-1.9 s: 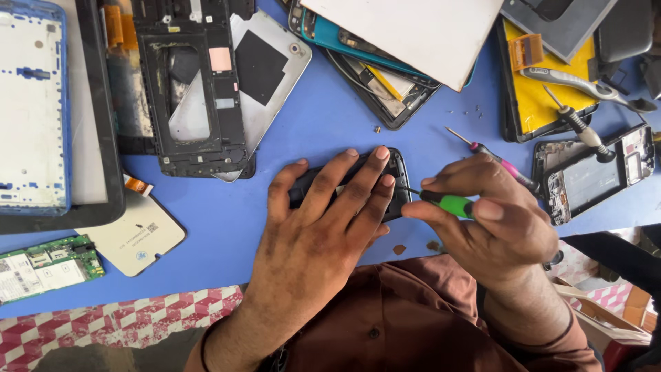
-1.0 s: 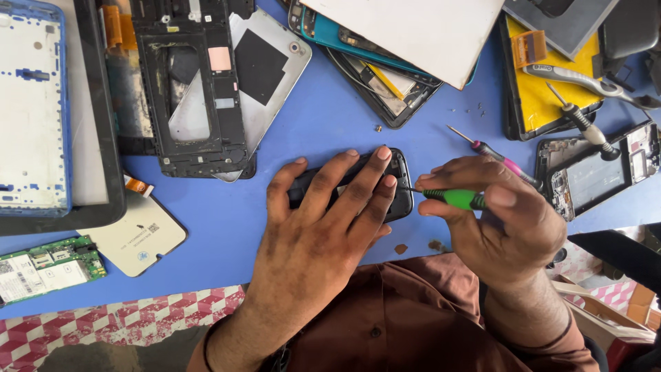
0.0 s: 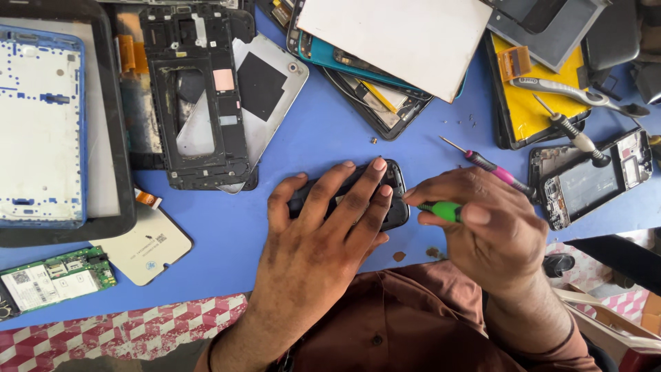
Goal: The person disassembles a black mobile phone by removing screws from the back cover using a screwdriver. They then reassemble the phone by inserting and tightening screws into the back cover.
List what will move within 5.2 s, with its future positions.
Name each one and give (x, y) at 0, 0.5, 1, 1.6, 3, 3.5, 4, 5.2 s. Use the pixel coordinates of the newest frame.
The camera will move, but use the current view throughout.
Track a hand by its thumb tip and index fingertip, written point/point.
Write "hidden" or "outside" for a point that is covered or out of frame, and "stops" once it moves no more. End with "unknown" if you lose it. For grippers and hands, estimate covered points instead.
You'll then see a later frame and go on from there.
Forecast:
green and black screwdriver: (444, 211) (449, 218) (456, 219) (600, 205) (569, 208) (572, 209) (581, 210) (586, 199)
left hand: (384, 240)/(384, 188) (385, 240)/(386, 188) (391, 237)/(387, 189) (387, 240)/(387, 193) (425, 238)/(426, 198) (466, 200)/(463, 191) (464, 188)/(464, 177) (462, 203)/(467, 191)
right hand: (428, 196)/(454, 192) (423, 215)/(446, 206) (449, 210)/(483, 197) (552, 189)/outside (534, 197)/(648, 204) (532, 201)/(648, 202) (540, 200)/outside (551, 197)/outside

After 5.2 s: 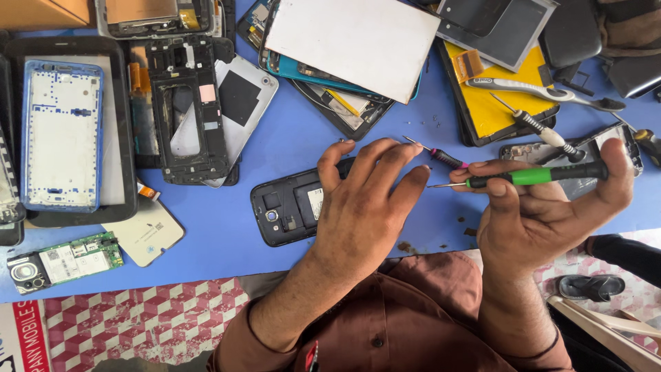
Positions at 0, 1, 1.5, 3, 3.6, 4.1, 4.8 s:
green and black screwdriver: (530, 177) (531, 178) (530, 182) (523, 188) (523, 188) (522, 188) (515, 188)
left hand: (416, 187)/(418, 175) (421, 189)/(414, 192) (424, 189)/(408, 198) (422, 186)/(405, 195) (417, 186)/(409, 187) (418, 182)/(409, 190) (427, 199)/(416, 159)
right hand: (497, 177)/(602, 157) (495, 182)/(605, 158) (492, 184)/(600, 165) (483, 190)/(535, 170) (488, 189)/(505, 187) (484, 188)/(527, 166) (477, 184)/(582, 168)

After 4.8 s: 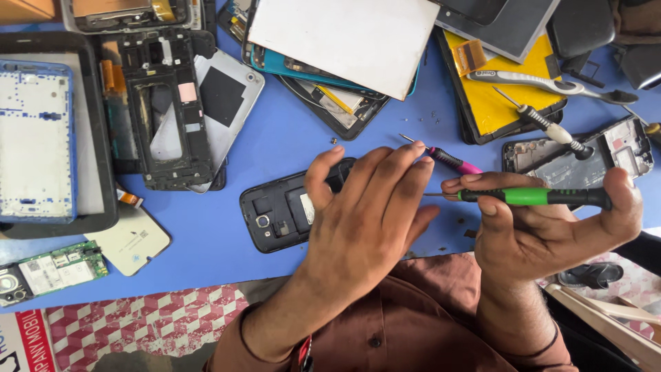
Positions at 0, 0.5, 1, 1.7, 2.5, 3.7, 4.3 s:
green and black screwdriver: (526, 196) (492, 215) (436, 227) (488, 197) (469, 190) (423, 196) (378, 187)
left hand: (430, 207)/(419, 166) (334, 248)/(290, 187) (328, 250)/(300, 182) (326, 249)/(300, 184) (329, 259)/(313, 187) (323, 259)/(316, 186) (323, 257)/(314, 186)
right hand: (484, 191)/(600, 177) (459, 208)/(563, 196) (426, 241)/(437, 199) (468, 195)/(556, 177) (451, 183)/(517, 163) (407, 203)/(395, 190) (362, 202)/(378, 165)

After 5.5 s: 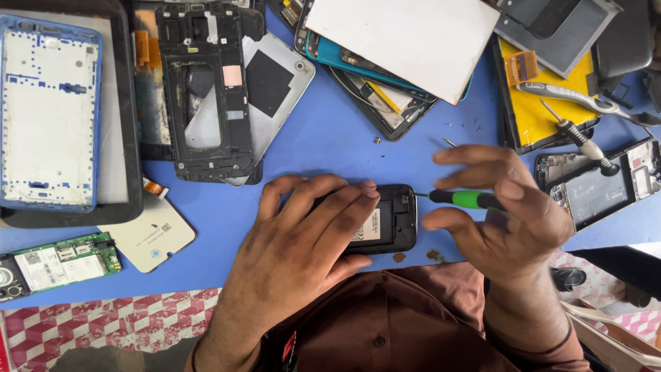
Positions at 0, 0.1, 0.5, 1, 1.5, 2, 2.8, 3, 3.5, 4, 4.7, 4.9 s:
black mobile phone: (349, 220) (349, 220) (350, 220) (350, 220) (351, 219) (351, 221) (364, 217) (366, 218) (353, 224) (350, 226) (346, 229) (344, 227)
green and black screwdriver: (466, 198) (461, 204) (458, 207) (459, 212) (467, 206) (535, 206) (569, 197) (564, 196) (547, 222) (478, 190) (473, 165) (479, 167)
left hand: (364, 269)/(368, 197) (366, 268)/(369, 198) (366, 266)/(368, 198) (365, 268)/(370, 199) (364, 269)/(371, 200) (366, 268)/(370, 199) (378, 261)/(374, 193) (379, 260)/(376, 193) (372, 259)/(359, 197) (355, 238)/(347, 200) (298, 226)/(304, 207) (305, 228)/(303, 209)
right hand: (420, 220)/(490, 172) (422, 208)/(483, 181) (427, 201)/(473, 192) (424, 200)/(476, 206) (430, 203)/(495, 187) (501, 209)/(605, 193) (532, 193)/(617, 177) (527, 192)/(617, 183) (516, 215)/(632, 213) (440, 189)/(544, 154) (465, 165)/(523, 133) (458, 171)/(522, 132)

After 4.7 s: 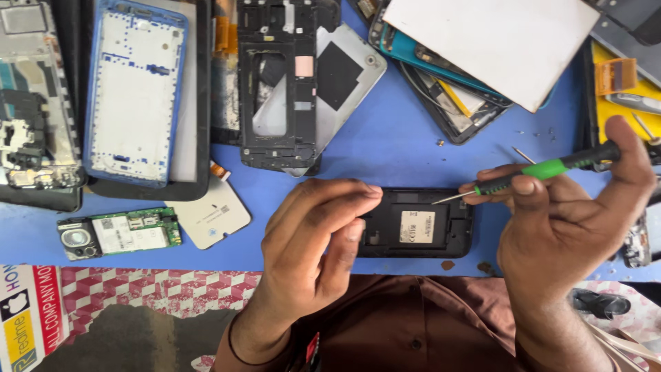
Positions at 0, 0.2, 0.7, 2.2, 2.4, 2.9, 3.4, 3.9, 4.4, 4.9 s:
black mobile phone: (406, 222) (404, 220) (400, 217) (408, 217) (408, 217) (404, 220) (391, 222) (381, 221) (374, 218) (365, 219)
green and black screwdriver: (543, 170) (550, 172) (526, 203) (524, 220) (522, 227) (525, 235) (467, 219) (456, 216) (455, 212) (446, 211)
left hand: (356, 214)/(366, 196) (363, 217)/(365, 198) (404, 236)/(400, 218) (398, 240)/(396, 235) (397, 236)/(393, 235) (425, 255)/(404, 195) (335, 215)/(332, 193) (330, 227)/(328, 204) stops
right hand: (534, 169)/(608, 140) (525, 175)/(608, 139) (499, 211)/(603, 157) (485, 222)/(521, 212) (482, 227)/(505, 219) (489, 231)/(515, 205) (478, 231)/(460, 203) (486, 233)/(435, 217) (450, 219)/(449, 196) (439, 218)/(448, 189)

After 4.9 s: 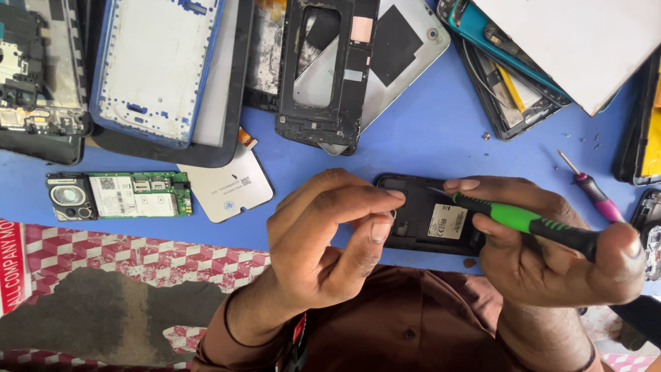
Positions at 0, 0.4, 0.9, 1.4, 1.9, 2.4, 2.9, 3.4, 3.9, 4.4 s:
black mobile phone: (434, 215) (427, 214) (426, 228) (427, 238) (429, 236) (421, 239) (420, 233) (420, 236) (425, 221) (426, 223)
green and black screwdriver: (512, 217) (487, 211) (478, 222) (478, 193) (464, 206) (472, 200) (478, 193) (471, 208) (464, 232) (476, 233)
left hand: (386, 218)/(386, 194) (383, 214)/(385, 189) (380, 218)/(380, 192) (374, 219)/(376, 198) (368, 218)/(373, 199) (365, 215)/(370, 198) (367, 217)/(373, 197) (406, 248)/(383, 186) (400, 267)/(399, 194) (405, 267)/(406, 186)
right hand: (495, 222)/(528, 194) (439, 213)/(524, 198) (446, 225)/(519, 199) (429, 212)/(515, 157) (429, 205)/(495, 181) (439, 191)/(513, 165) (436, 200)/(520, 158) (422, 223)/(523, 179) (425, 235)/(476, 236) (441, 225)/(504, 250)

